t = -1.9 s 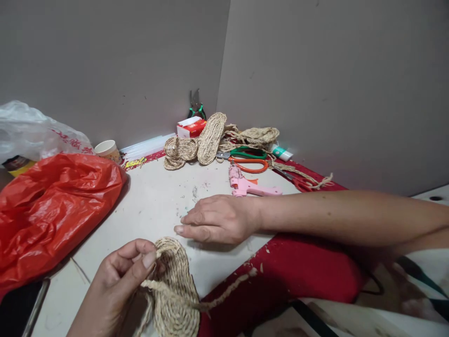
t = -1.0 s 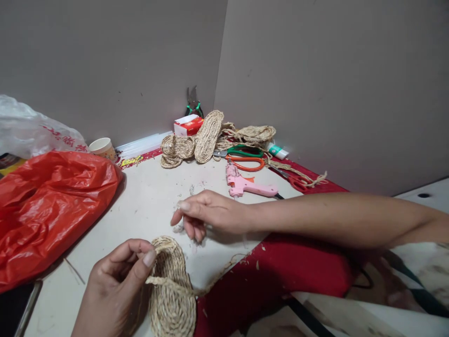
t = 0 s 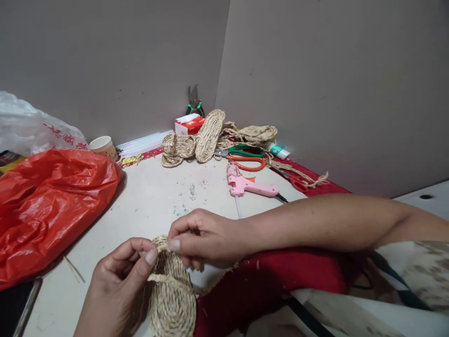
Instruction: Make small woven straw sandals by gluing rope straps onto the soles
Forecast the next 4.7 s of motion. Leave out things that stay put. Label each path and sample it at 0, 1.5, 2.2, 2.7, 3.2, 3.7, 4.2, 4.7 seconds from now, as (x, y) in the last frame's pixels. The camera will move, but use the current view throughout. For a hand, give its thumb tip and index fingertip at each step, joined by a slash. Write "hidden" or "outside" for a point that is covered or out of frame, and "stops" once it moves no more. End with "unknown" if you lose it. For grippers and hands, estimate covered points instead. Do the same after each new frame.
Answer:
braided straw rope: (167, 280) (165, 256) (139, 310) (145, 241) (83, 288) (129, 314) (136, 279) (142, 270)
left hand: (160, 250)/(157, 255) (164, 268)/(168, 268) (161, 250)/(160, 255) (141, 249)/(137, 248) (151, 271)/(161, 264) (165, 256)/(162, 278) (162, 266)/(163, 266) (169, 262)/(167, 265)
right hand: (164, 252)/(177, 259) (179, 261)/(188, 278) (176, 245)/(185, 244) (167, 236)/(181, 254) (165, 255)/(174, 275) (177, 261)/(187, 252) (162, 252)/(180, 280) (179, 255)/(185, 248)

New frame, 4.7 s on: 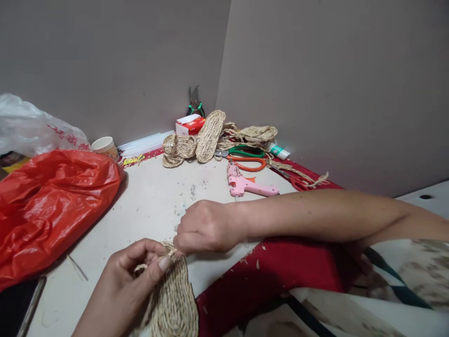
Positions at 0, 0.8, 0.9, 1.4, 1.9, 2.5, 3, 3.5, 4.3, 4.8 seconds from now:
braided straw rope: (144, 268) (208, 184) (216, 185) (286, 325) hidden outside outside outside (345, 244) (339, 235)
woven straw sandal sole: (175, 296) (175, 296) (175, 296) (175, 296) (175, 296) (175, 296) (175, 296) (175, 296) (199, 272) (207, 282)
left hand: (170, 260)/(168, 263) (123, 230)/(124, 215) (119, 229)/(121, 212) (103, 219)/(105, 201) (187, 292)/(177, 243) (199, 256)/(187, 233) (189, 244)/(180, 228) (150, 236)/(150, 222) (189, 249)/(177, 235) (193, 257)/(187, 234)
right hand: (180, 253)/(186, 246) (390, 126)/(331, 150) outside/(375, 138) unknown

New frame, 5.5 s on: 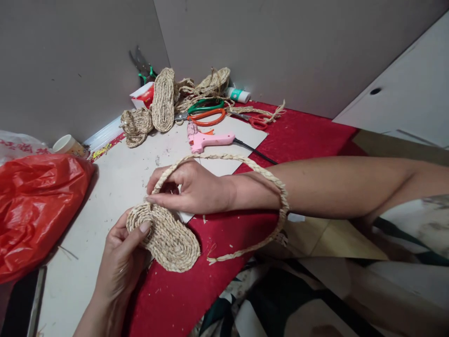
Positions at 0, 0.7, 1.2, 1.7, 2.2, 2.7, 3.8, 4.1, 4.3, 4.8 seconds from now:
braided straw rope: (256, 167) (251, 177) (245, 177) (245, 177) (246, 179) (243, 185) (258, 200) (256, 210) (251, 223) (248, 229)
woven straw sandal sole: (165, 237) (165, 239) (167, 240) (168, 240) (168, 245) (165, 247) (166, 249) (167, 249) (165, 246) (164, 238)
left hand: (153, 220)/(150, 207) (152, 222)/(150, 209) (152, 225)/(150, 205) (152, 226)/(150, 206) (153, 222)/(150, 214) (148, 221)/(148, 215) (145, 221)/(147, 207) (147, 224)/(147, 204) (148, 230)/(144, 202) (148, 227)/(138, 209)
right hand: (151, 199)/(153, 202) (155, 213)/(152, 213) (153, 204)/(156, 205) (156, 206)/(159, 207) (155, 214)/(158, 214) (153, 217)/(148, 218) (157, 233)/(151, 230) (158, 234)/(161, 231) (157, 234)/(156, 230) (159, 224)/(154, 220)

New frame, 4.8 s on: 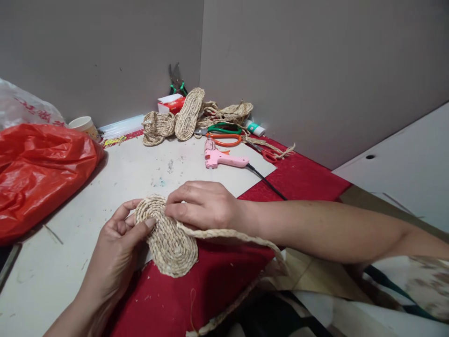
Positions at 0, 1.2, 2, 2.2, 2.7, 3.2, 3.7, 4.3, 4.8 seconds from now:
braided straw rope: (267, 244) (258, 205) (261, 203) (263, 200) (261, 200) (256, 207) stops
woven straw sandal sole: (167, 238) (173, 233) (168, 227) (169, 228) (169, 232) (178, 247) (169, 247) (172, 261) (173, 269)
left hand: (158, 222)/(148, 202) (153, 215)/(150, 198) (147, 213)/(145, 198) (146, 216)/(145, 200) (144, 223)/(148, 200) (157, 220)/(156, 212) (158, 215)/(150, 215) (168, 222)/(155, 220) (166, 226)/(158, 224)
right hand: (173, 221)/(167, 216) (174, 196)/(176, 197) (173, 187)/(176, 188) (171, 184)/(174, 184) (170, 191)/(173, 190) (166, 203)/(166, 201) (175, 198)/(170, 198) (173, 221)/(169, 221) (176, 223)/(171, 224)

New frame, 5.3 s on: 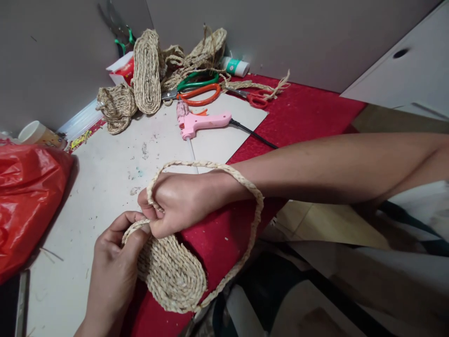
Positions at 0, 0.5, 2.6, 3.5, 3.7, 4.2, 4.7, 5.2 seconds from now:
braided straw rope: (246, 182) (247, 171) (245, 190) (245, 175) (245, 176) (249, 163) (251, 178) (247, 190)
woven straw sandal sole: (167, 267) (162, 266) hidden (158, 260) (158, 264) (157, 259) (155, 261) (157, 263)
right hand: (153, 229)/(157, 223) (156, 221)/(151, 222) (146, 231)/(150, 220) (142, 226)/(147, 216) (144, 225)/(146, 218) (144, 211)/(136, 204) (140, 224)/(121, 220) (140, 220)/(127, 220)

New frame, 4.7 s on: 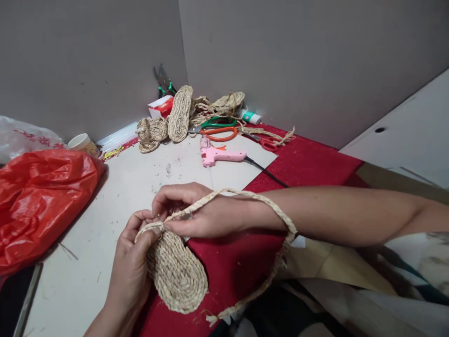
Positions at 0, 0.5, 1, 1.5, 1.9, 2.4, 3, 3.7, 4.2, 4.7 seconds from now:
braided straw rope: (270, 203) (266, 213) (267, 199) (266, 206) (270, 213) (266, 209) (269, 233) (249, 276) (241, 265) (240, 267)
woven straw sandal sole: (174, 268) (175, 271) (178, 270) (185, 276) (186, 274) (188, 275) (184, 263) (176, 260) (179, 265) (185, 257)
left hand: (161, 226)/(153, 215) (163, 228)/(155, 215) (167, 227)/(156, 219) (171, 230)/(162, 222) (175, 231)/(161, 224) (174, 231)/(165, 224) (170, 228)/(155, 224) (162, 223)/(148, 217) (161, 230)/(149, 221) (161, 239)/(162, 227)
right hand: (171, 227)/(158, 220) (168, 225)/(159, 223) (167, 232)/(166, 227) (172, 239)/(171, 231) (173, 236)/(173, 231) (171, 242)/(175, 231) (170, 233)/(172, 222) (175, 231)/(163, 224) (173, 228)/(169, 223) (173, 224)/(169, 216)

